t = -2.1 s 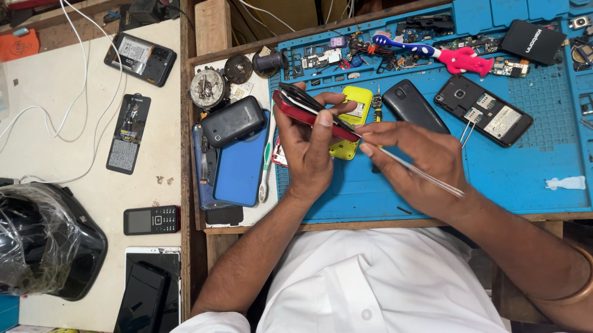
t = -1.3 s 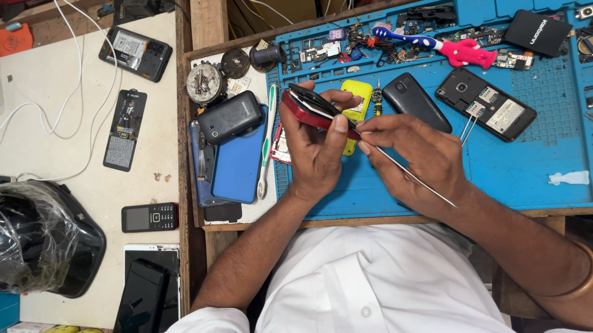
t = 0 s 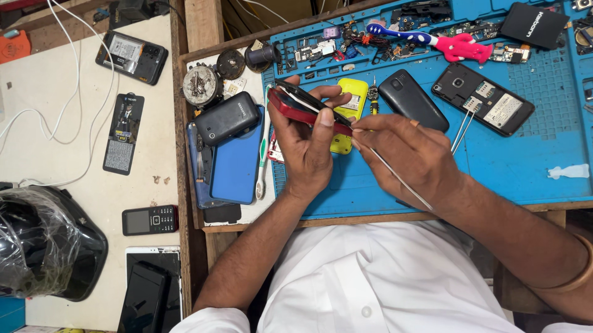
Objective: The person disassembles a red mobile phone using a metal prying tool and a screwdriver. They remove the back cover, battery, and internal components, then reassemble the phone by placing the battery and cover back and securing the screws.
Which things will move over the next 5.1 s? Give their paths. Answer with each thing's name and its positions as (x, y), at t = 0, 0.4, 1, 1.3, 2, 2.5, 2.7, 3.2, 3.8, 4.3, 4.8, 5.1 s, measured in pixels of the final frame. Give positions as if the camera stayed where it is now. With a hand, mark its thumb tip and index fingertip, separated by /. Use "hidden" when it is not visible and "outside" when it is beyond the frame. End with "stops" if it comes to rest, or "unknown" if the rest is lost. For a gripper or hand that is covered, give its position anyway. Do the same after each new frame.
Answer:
red and black keypad phone: (310, 108) (311, 109) (307, 108) (307, 108) (307, 106) (312, 110) (304, 107) (293, 107) (304, 118) (310, 104) (331, 104) (329, 108)
flat metal prying tool: (393, 171) (418, 126) (402, 167) (400, 171) (406, 137) (408, 166) (387, 168) (345, 173) (358, 178) (366, 179) stops
left hand: (327, 114)/(297, 79) (325, 113)/(299, 77) (309, 105)/(291, 77) (312, 109)/(291, 79) (319, 111)/(296, 83) (304, 106)/(305, 68) (304, 107)/(286, 68) (267, 100)/(299, 65) (272, 107)/(328, 80) (300, 96)/(309, 85) (311, 100)/(323, 87) (313, 100)/(326, 93)
right hand: (357, 144)/(360, 133) (363, 137)/(363, 128) (360, 141)/(363, 135) (358, 144)/(361, 136) (358, 135)/(360, 125) (355, 157)/(356, 147) (349, 186)/(345, 175) (355, 184)/(348, 172) (367, 182)/(365, 174) (348, 173)/(358, 151) (359, 144)/(362, 107) (361, 157)/(362, 119)

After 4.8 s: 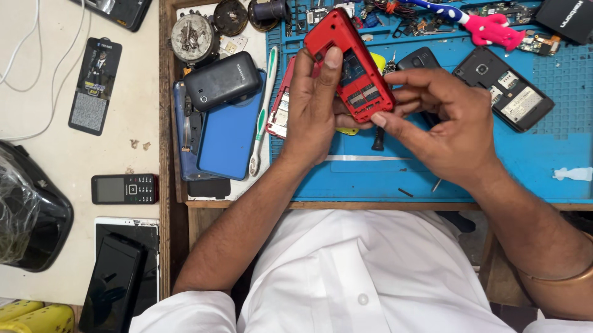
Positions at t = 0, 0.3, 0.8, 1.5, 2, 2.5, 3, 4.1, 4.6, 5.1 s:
red and black keypad phone: (350, 67) (347, 71) (347, 77) (348, 80) (353, 80) (350, 86) (363, 85) (360, 94) (372, 98) (376, 104)
left hand: (330, 58)/(340, 45) (331, 58)/(344, 53) (338, 66)/(340, 66) (332, 70)/(347, 60) (323, 66)/(360, 62) (370, 81)/(348, 31) (377, 97)/(362, 42) (373, 100)/(361, 46) (394, 119)/(368, 51) (386, 112)/(387, 45)
right hand: (377, 119)/(387, 75) (376, 134)/(385, 89) (374, 144)/(387, 106) (376, 150)/(384, 108) (379, 150)/(389, 100) (374, 143)/(374, 109) (378, 130)/(386, 117) (378, 136)/(384, 122) (389, 139)/(398, 121) (383, 139)/(402, 49)

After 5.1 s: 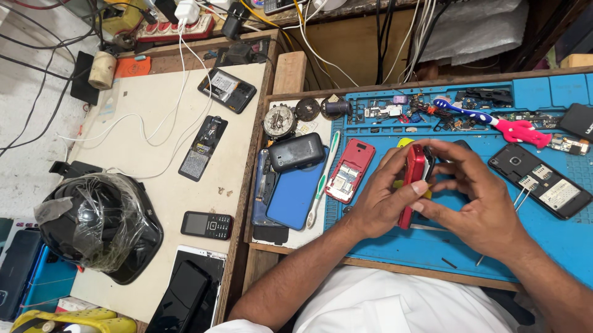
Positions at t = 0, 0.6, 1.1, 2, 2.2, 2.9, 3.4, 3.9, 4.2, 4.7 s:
red and black keypad phone: (415, 180) (418, 177) (415, 173) (410, 179) (407, 179) (404, 178) (406, 185) (405, 191) (412, 192) (410, 187)
left hand: (421, 186)/(424, 142) (417, 179)/(425, 143) (411, 172)/(416, 141) (406, 173)/(418, 145) (406, 168)/(422, 147) (390, 159)/(420, 156) (388, 156)/(414, 157) (390, 152)/(427, 152) (405, 162)/(428, 149) (399, 157)/(417, 154)
right hand: (421, 208)/(435, 145) (425, 202)/(438, 145) (421, 195)/(444, 140) (417, 213)/(422, 142) (411, 214)/(424, 140) (414, 198)/(434, 142) (423, 192)/(426, 157) (424, 194)/(428, 160) (424, 193)/(430, 159) (431, 181)/(430, 157)

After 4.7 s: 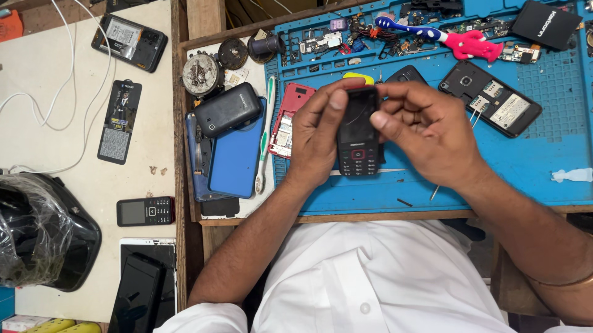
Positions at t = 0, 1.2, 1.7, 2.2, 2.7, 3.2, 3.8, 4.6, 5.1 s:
red and black keypad phone: (358, 131) (365, 153) (373, 153) (364, 126) (365, 133) (349, 105) (338, 107) (339, 93) (335, 87)
left hand: (338, 99)/(360, 91) (353, 115)/(359, 123) (366, 119)/(371, 120) (345, 114)/(351, 99) (348, 113)/(360, 112) (339, 104)/(338, 66) (308, 90)/(354, 85) (316, 89)/(345, 92) (318, 94)/(338, 83)
right hand: (379, 121)/(375, 92) (390, 125)/(384, 117) (391, 121)/(388, 119) (380, 133)/(380, 141) (377, 140)/(378, 148) (360, 164)/(370, 138) (380, 134)/(385, 107) (408, 106)/(400, 92) (388, 129)/(383, 108)

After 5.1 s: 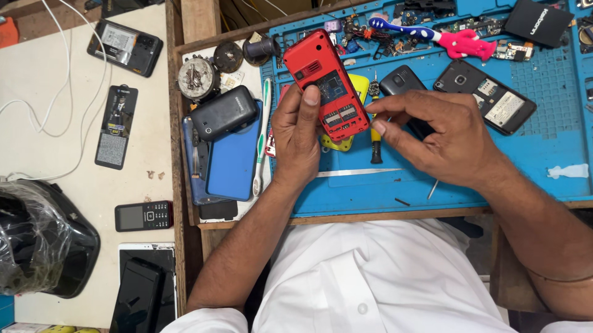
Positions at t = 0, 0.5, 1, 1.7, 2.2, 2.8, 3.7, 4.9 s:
red and black keypad phone: (326, 86) (322, 86) (352, 95) (386, 103) (380, 106) (377, 108) (364, 121) (360, 115)
yellow and black screwdriver: (375, 125) (381, 125) (454, 70) (455, 79) (442, 87) (426, 98) (392, 124) (374, 142)
left hand: (309, 93)/(329, 82) (306, 91)/(328, 93) (350, 104)/(354, 89) (393, 154)/(369, 98) (388, 151)/(376, 136) (381, 154)/(372, 139) (370, 165)/(354, 153) (366, 164)/(353, 144)
right hand: (380, 127)/(375, 107) (394, 154)/(376, 145) (466, 72)/(495, 47) (460, 77)/(489, 40) (444, 80)/(463, 44) (427, 95)/(441, 57) (392, 143)/(394, 94) (377, 161)/(369, 130)

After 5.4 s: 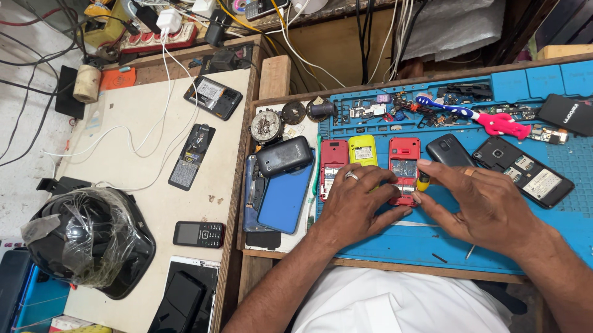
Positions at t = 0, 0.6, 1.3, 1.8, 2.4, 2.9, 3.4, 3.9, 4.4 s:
left hand: (407, 215)/(396, 196) (406, 216)/(395, 197) (406, 216)/(395, 197) (405, 215)/(394, 196) (406, 215)/(393, 197) (405, 215)/(391, 197) (397, 215)/(402, 197) (409, 219)/(391, 198) (406, 210)/(385, 181)
right hand: (419, 204)/(429, 162) (422, 207)/(425, 159) (417, 210)/(421, 159) (418, 212)/(416, 164) (420, 211)/(419, 162) (422, 208)/(420, 159) (421, 210)/(421, 159) (415, 212)/(416, 163) (409, 205)/(416, 170)

